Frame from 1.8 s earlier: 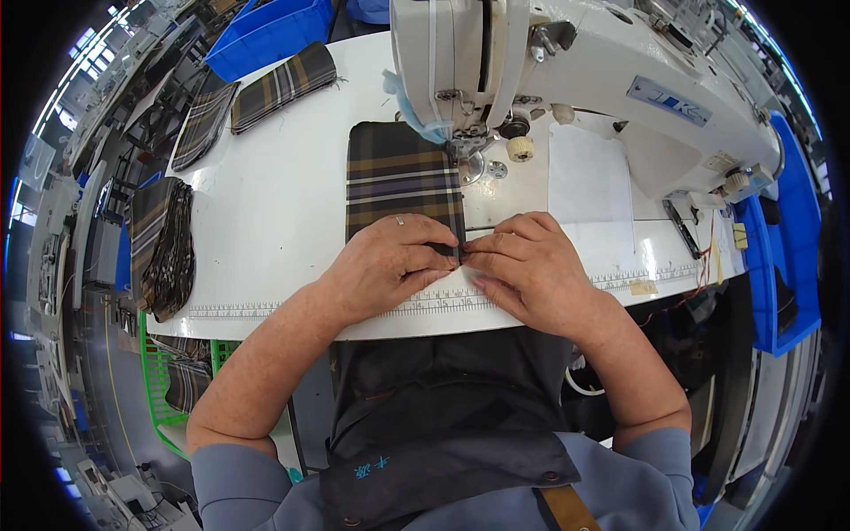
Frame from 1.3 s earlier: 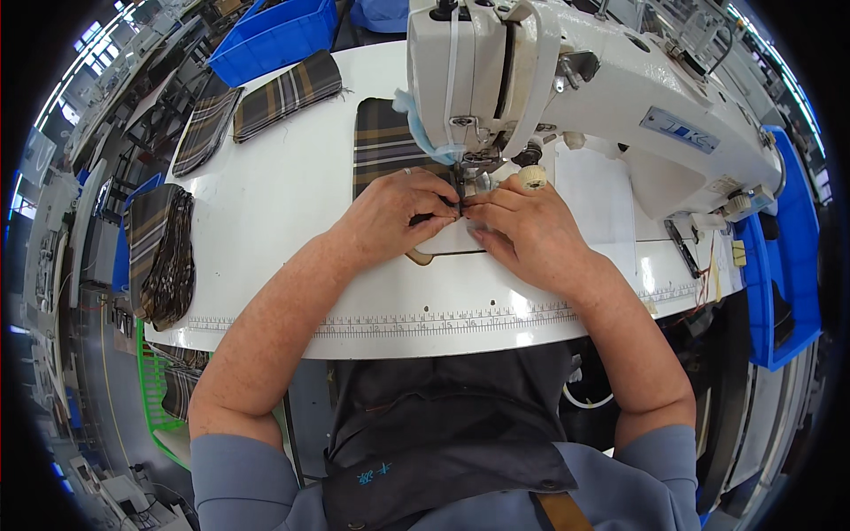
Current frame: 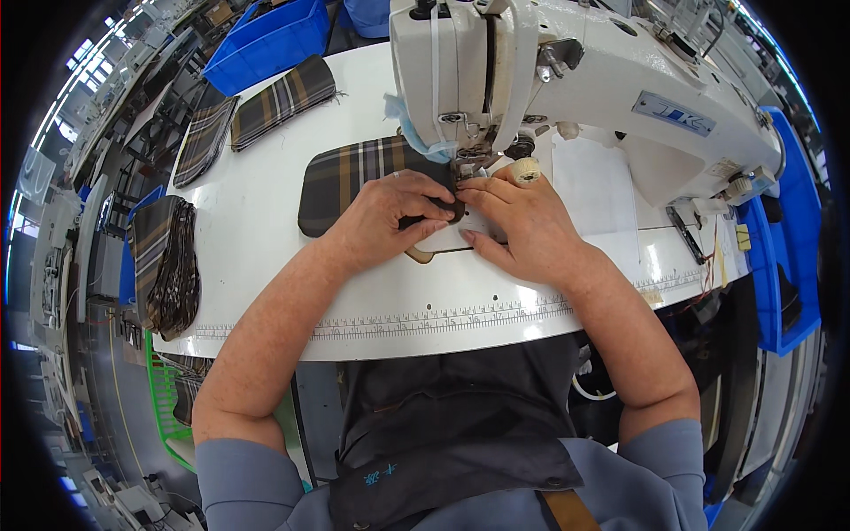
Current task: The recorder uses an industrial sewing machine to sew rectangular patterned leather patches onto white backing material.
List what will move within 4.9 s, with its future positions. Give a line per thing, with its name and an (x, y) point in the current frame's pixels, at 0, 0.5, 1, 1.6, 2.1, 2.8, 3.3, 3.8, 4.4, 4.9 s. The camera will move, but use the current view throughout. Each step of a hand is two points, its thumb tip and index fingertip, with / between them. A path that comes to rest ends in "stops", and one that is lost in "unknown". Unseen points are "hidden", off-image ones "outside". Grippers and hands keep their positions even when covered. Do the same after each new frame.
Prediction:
brown plaid patch: (372, 179) (397, 248) (418, 251) (408, 206) (392, 156) (370, 218) (377, 194) (357, 173) (361, 225) (347, 302)
left hand: (438, 229)/(447, 216) (445, 210)/(448, 187) (461, 314)/(456, 234) (451, 291)/(466, 271) (443, 219)/(454, 205) (452, 240)/(453, 205) (440, 249)/(454, 236) (439, 193)/(446, 179) (439, 224)/(440, 176) (384, 370)/(408, 317)
right hand: (472, 234)/(469, 199) (472, 231)/(470, 195) (470, 240)/(472, 199) (470, 237)/(469, 195) (476, 227)/(471, 197) (475, 231)/(472, 198) (476, 233)/(471, 199) (474, 231)/(469, 193) (478, 230)/(472, 192) (424, 286)/(400, 236)

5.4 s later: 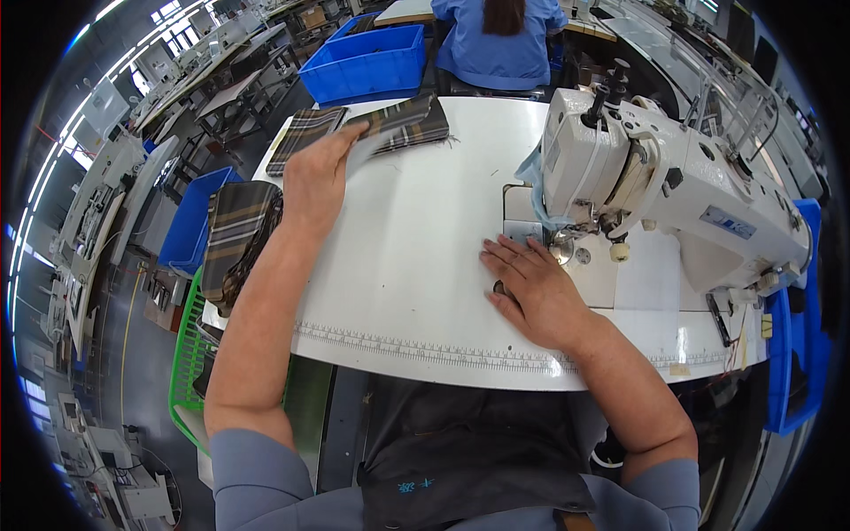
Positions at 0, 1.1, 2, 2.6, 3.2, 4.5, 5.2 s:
right hand: (496, 294)/(491, 254) (486, 289)/(479, 251) (655, 281)/(663, 277) (660, 286)/(672, 279) stops

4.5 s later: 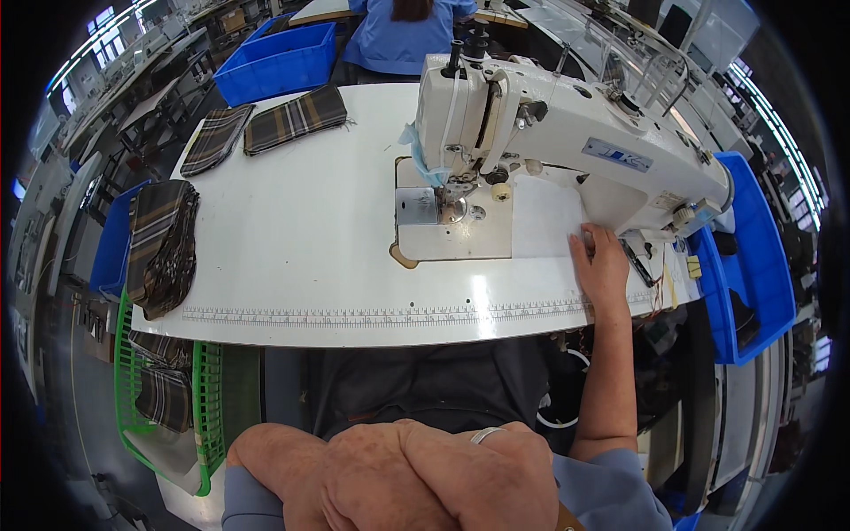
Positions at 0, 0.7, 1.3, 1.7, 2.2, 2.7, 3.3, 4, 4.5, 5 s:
left hand: outside (473, 332)/(478, 373) (439, 235)/(454, 239) (438, 245)/(447, 244) (445, 253)/(451, 253) (461, 272)/(460, 273) (454, 270)/(460, 272) (443, 278)/(444, 272) (429, 268)/(430, 264) (451, 287)/(445, 289)
right hand: (573, 239)/(583, 229) (572, 239)/(582, 229) (573, 240)/(583, 231) (573, 240)/(583, 230) (577, 237)/(585, 228) (478, 274)/(480, 254) (479, 276)/(478, 266) (611, 318)/(610, 305) (617, 375)/(616, 373) (629, 333)/(623, 348)

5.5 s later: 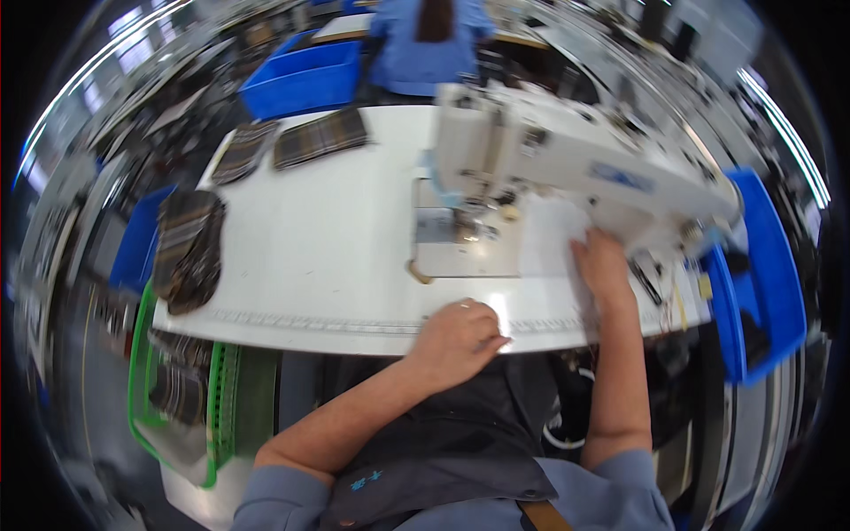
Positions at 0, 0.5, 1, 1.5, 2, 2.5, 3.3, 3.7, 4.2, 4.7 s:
brown plaid patch: (181, 239) (181, 239) (190, 235) (358, 269) (437, 344) (452, 346) (449, 344) (439, 342) (426, 289) (424, 283)
white backing sheet: (551, 250) (566, 262) (430, 330) (452, 322) (454, 283) (501, 324) (499, 323) (483, 329) (469, 335) (464, 333)
left hand: (505, 339)/(493, 335) (300, 268)/(292, 257) (208, 238)/(200, 243) (393, 341)/(400, 319) (446, 298)/(431, 272) (440, 291)/(428, 289) (435, 288)/(433, 278) (443, 266)/(440, 264) (451, 228)/(443, 221) (456, 219)/(453, 197)
right hand: (577, 242)/(590, 236) (572, 257)/(582, 231) (454, 302)/(447, 241) (448, 275)/(440, 281) (459, 320)/(467, 328) (472, 324)/(479, 322) (467, 319)/(477, 323) (463, 305)/(470, 295) (476, 270)/(463, 258) (477, 265)/(467, 253)

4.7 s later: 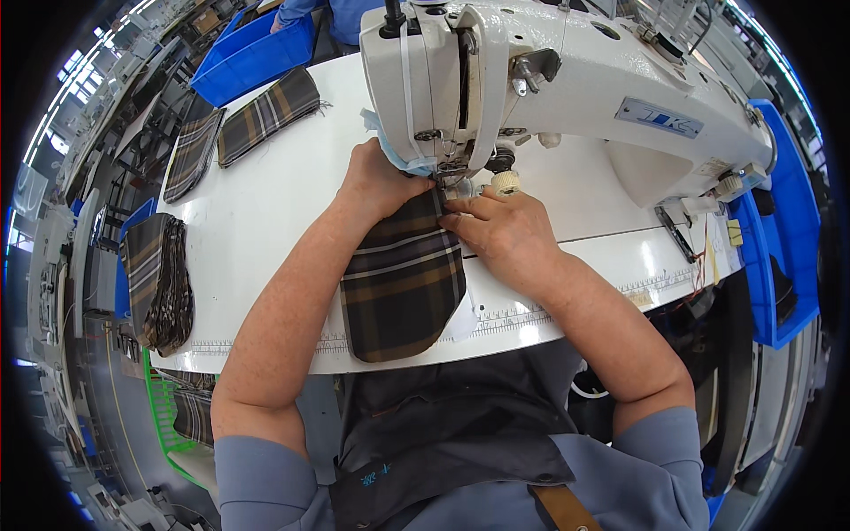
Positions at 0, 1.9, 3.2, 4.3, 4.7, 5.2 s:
brown plaid patch: (402, 272) (398, 249) (376, 164) (354, 201) (344, 198) (398, 252)
left hand: (430, 179)/(423, 152) (433, 317)/(440, 302) (431, 220)/(436, 207) (430, 243)/(439, 229) (426, 212)/(436, 195) (448, 316)/(453, 253)
right hand: (465, 235)/(450, 222) (470, 319)/(468, 308) (463, 226)/(457, 211) (461, 236)/(456, 208) stops

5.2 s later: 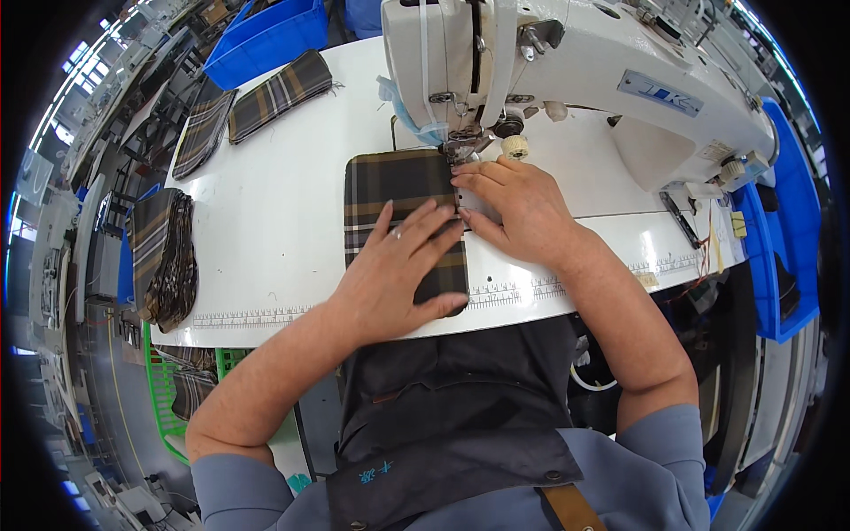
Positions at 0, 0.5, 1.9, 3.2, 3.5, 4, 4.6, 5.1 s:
brown plaid patch: (404, 226) (400, 193) (370, 203) (390, 223) (374, 262) (332, 302) (292, 180) (277, 97)
left hand: (453, 291)/(459, 228) (438, 270)/(454, 257) (440, 261)/(452, 222) (448, 188)/(439, 152) (435, 250)/(435, 191) (400, 375)/(434, 329) (233, 214)/(251, 189) (309, 116)/(284, 99)
right hand: (468, 213)/(466, 183) (463, 215)/(461, 183) (468, 212)/(462, 186) (468, 206)/(466, 175) (472, 206)/(467, 179) (386, 292)/(356, 236) (399, 234)/(388, 183) (386, 251)/(376, 210)

